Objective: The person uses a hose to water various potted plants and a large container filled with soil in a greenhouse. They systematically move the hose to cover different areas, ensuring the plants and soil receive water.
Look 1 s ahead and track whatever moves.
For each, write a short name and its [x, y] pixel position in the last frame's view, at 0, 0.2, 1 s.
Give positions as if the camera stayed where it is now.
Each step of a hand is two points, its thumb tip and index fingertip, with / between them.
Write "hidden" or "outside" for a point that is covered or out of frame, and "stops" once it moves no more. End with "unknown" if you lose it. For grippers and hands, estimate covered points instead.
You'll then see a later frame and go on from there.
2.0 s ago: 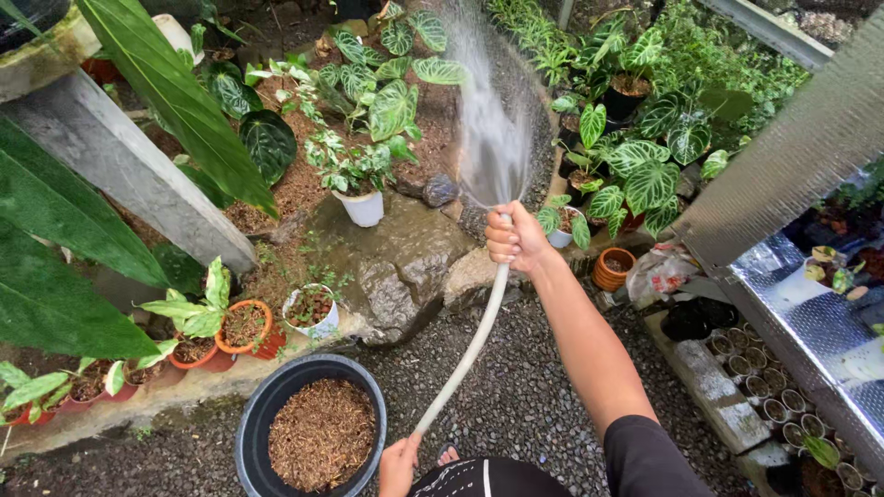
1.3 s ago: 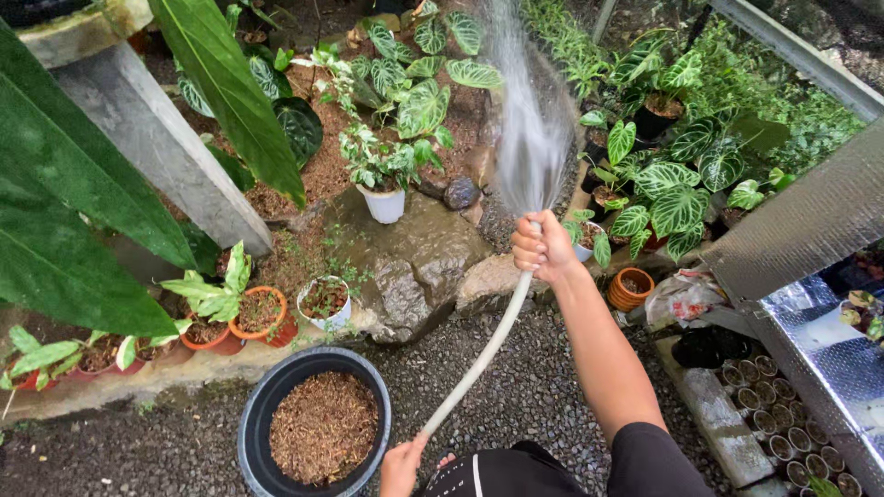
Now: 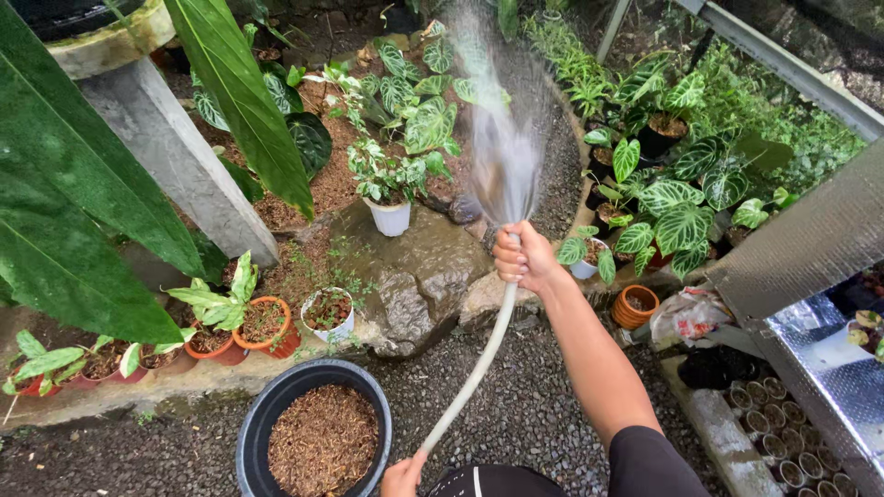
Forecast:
pale gray garden hose: [490, 349] [489, 343] [490, 331]
left hand: [425, 440]/[420, 474] [424, 430]/[420, 464] [426, 420]/[421, 450]
right hand: [507, 224]/[521, 245] [514, 218]/[526, 242] [525, 211]/[536, 237]

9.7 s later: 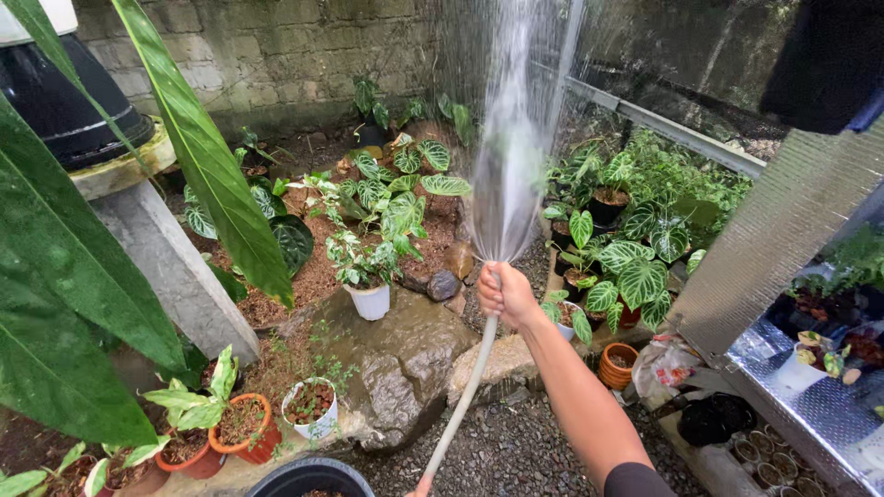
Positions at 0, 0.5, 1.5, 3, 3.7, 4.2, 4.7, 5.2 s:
pale gray garden hose: [477, 376] [486, 379] [507, 402] [499, 412] stops
right hand: [492, 264]/[497, 286] [506, 264]/[512, 285] [528, 271]/[537, 293] [520, 279]/[528, 303] stops

